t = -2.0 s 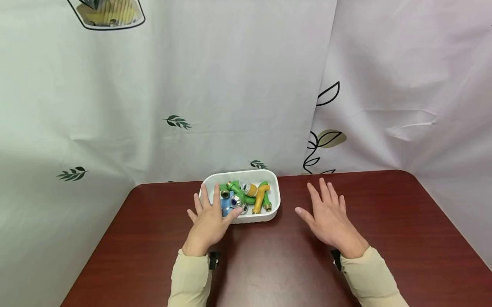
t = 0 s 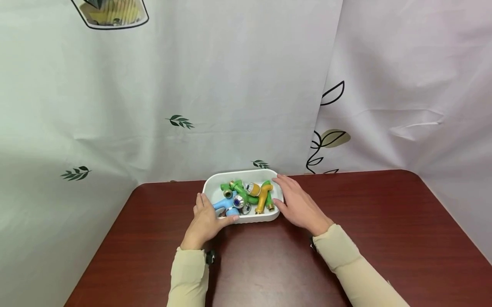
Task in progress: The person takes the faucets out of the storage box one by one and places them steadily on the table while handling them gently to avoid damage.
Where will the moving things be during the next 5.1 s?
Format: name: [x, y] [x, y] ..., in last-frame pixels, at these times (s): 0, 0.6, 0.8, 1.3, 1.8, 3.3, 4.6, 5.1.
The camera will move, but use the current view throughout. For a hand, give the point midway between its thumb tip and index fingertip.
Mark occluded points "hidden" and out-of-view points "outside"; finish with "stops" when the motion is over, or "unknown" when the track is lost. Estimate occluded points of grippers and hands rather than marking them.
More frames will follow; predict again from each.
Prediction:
yellow faucet: [263, 194] [263, 194] [263, 194] [260, 194] [259, 196] [257, 200] [266, 190] [274, 184]
right hand: [270, 191] [257, 191] [255, 192] [256, 194] [257, 193] [252, 198] [262, 184] [272, 178]

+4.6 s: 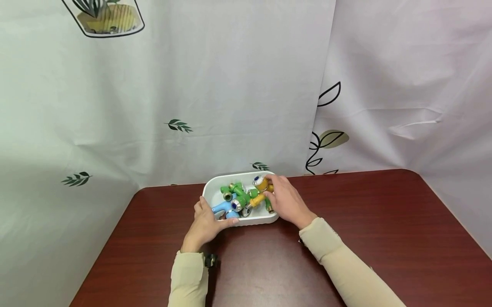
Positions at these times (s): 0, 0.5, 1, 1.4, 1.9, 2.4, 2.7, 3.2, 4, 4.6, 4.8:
yellow faucet: [264, 192] [273, 186] [282, 181] [290, 180] [298, 180] [305, 180] [307, 182] [305, 188] [303, 192] stops
right hand: [261, 186] [271, 180] [282, 176] [290, 174] [300, 175] [307, 174] [311, 176] [308, 182] [306, 188] stops

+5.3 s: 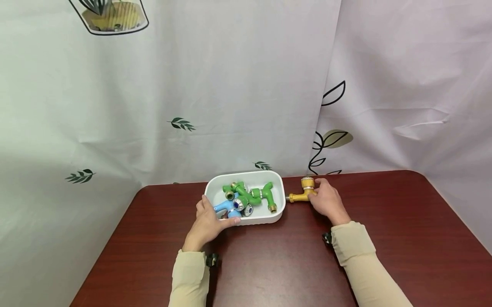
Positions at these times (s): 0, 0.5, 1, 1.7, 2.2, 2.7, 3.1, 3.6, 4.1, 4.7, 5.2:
right hand: [312, 188] [312, 190] [312, 191] [310, 192] [310, 192] [310, 188] [298, 184] [281, 191] [268, 196] [252, 201] [241, 202]

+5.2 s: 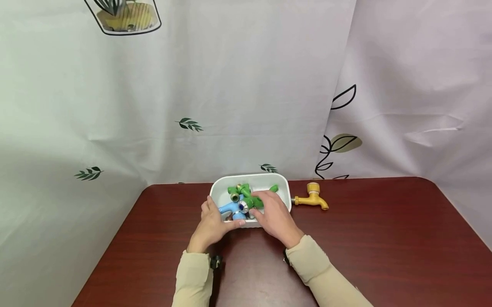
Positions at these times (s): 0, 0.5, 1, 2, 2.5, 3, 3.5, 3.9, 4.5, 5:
long green faucet: [248, 200] [248, 200] [250, 201] [253, 198] [258, 198] [262, 195] [270, 191] [279, 186] [295, 188] [307, 192]
right hand: [247, 204] [243, 207] [243, 206] [247, 196] [248, 199] [253, 196] [263, 188] [274, 181] [289, 182] [303, 183]

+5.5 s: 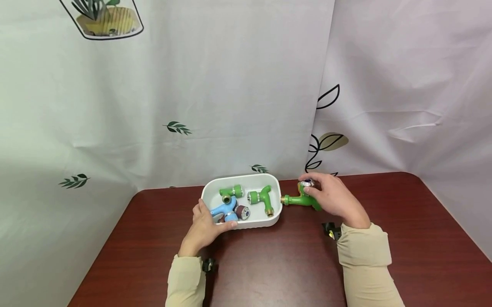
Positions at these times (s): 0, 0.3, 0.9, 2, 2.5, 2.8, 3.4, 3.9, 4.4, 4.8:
long green faucet: [305, 198] [306, 205] [307, 214] [303, 220] [301, 220] [301, 220] [300, 220] [300, 220] [294, 223] [294, 223]
right hand: [300, 186] [302, 190] [300, 203] [299, 209] [300, 208] [302, 209] [303, 210] [304, 208] [302, 202] [298, 197]

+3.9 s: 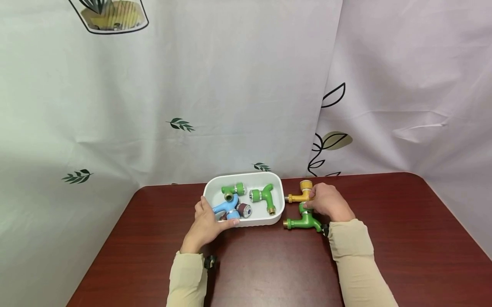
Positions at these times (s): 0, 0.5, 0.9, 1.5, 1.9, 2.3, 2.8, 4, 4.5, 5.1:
right hand: [306, 207] [305, 201] [301, 196] [290, 190] [284, 186] [272, 190] [263, 194] [247, 200] [253, 204] [255, 202]

